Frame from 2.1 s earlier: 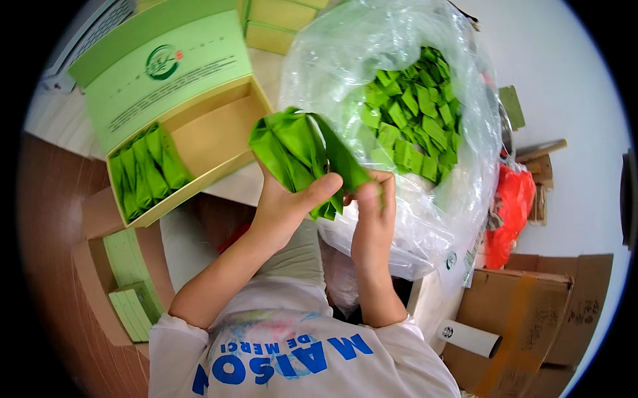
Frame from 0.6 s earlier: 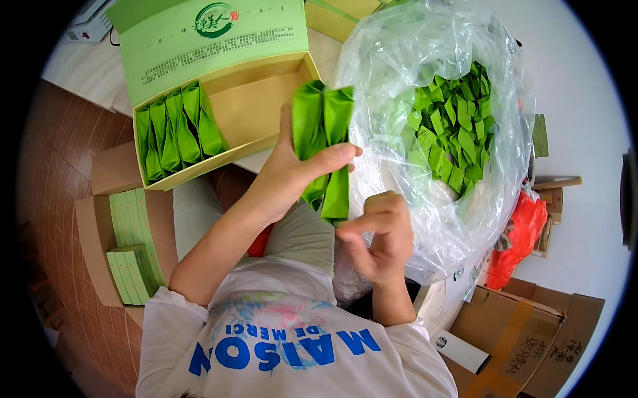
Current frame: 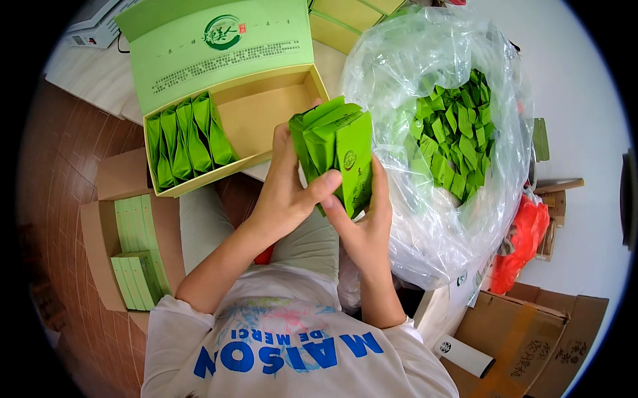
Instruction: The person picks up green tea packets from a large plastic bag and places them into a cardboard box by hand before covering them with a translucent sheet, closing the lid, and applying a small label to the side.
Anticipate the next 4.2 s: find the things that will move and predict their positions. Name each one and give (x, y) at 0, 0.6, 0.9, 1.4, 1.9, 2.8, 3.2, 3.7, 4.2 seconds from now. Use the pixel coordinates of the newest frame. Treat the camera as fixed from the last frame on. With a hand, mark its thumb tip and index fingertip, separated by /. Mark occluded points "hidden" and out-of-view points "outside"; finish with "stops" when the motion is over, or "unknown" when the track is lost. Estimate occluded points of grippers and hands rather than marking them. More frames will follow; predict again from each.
bunch of green tea packets: (334, 154) (257, 153) (247, 155) (261, 106) (254, 101) (252, 129) (237, 123) (234, 108) (245, 117)
left hand: (343, 177)/(311, 107) (177, 134)/(240, 117) (166, 146)/(226, 124) (211, 96)/(233, 75) (253, 75)/(241, 45) (257, 85)/(236, 55) (166, 122)/(154, 98) (231, 137)/(220, 82) (236, 139)/(230, 88)
right hand: (322, 201)/(363, 147) (294, 232)/(319, 209) (299, 221)/(307, 214) (275, 123)/(288, 82) (269, 71)/(265, 50) (265, 90)/(273, 88) (245, 87)/(264, 103) (240, 95)/(264, 97) (473, 134)/(479, 131)

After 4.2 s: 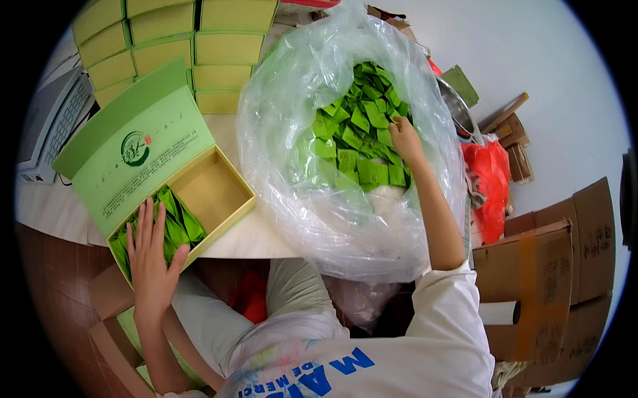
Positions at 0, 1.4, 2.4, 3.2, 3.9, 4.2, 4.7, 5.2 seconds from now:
bunch of green tea packets: (181, 221) (180, 220) (174, 231) stops
bunch of green tea packets: hidden hidden (342, 226) (243, 268) (264, 269) (258, 268) (255, 258) (272, 273)
green tea packet: hidden hidden hidden hidden hidden (367, 165) (272, 246) (281, 263)
left hand: (182, 243)/(158, 204) (185, 248)/(161, 210) (299, 272)/(299, 231) (257, 271)/(244, 234) (269, 260)/(249, 227) (271, 266)/(249, 226) (271, 256)/(240, 222) (290, 277)/(254, 232)
right hand: (389, 123)/(394, 116) (374, 89)/(366, 73) (343, 240)/(345, 213) (363, 212)/(369, 186) (361, 153)/(370, 129) (382, 167)/(393, 159) (300, 258)/(287, 238) (287, 267)/(285, 239)

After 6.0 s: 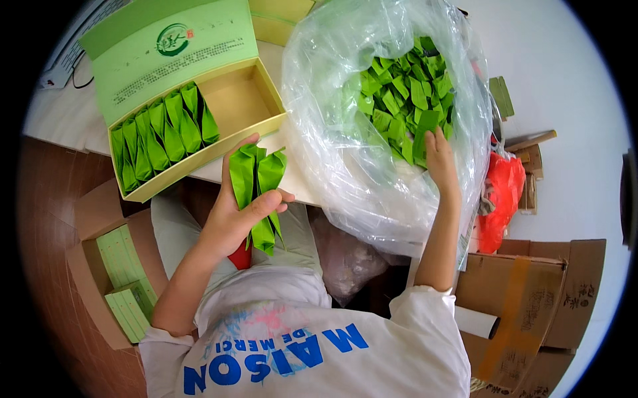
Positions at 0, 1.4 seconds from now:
bunch of green tea packets: (258, 194) (240, 101)
green tea packet: (426, 135) (256, 98)
left hand: (275, 191)/(254, 139) (224, 64)/(208, 72)
right hand: (419, 137)/(422, 124) (246, 62)/(242, 69)

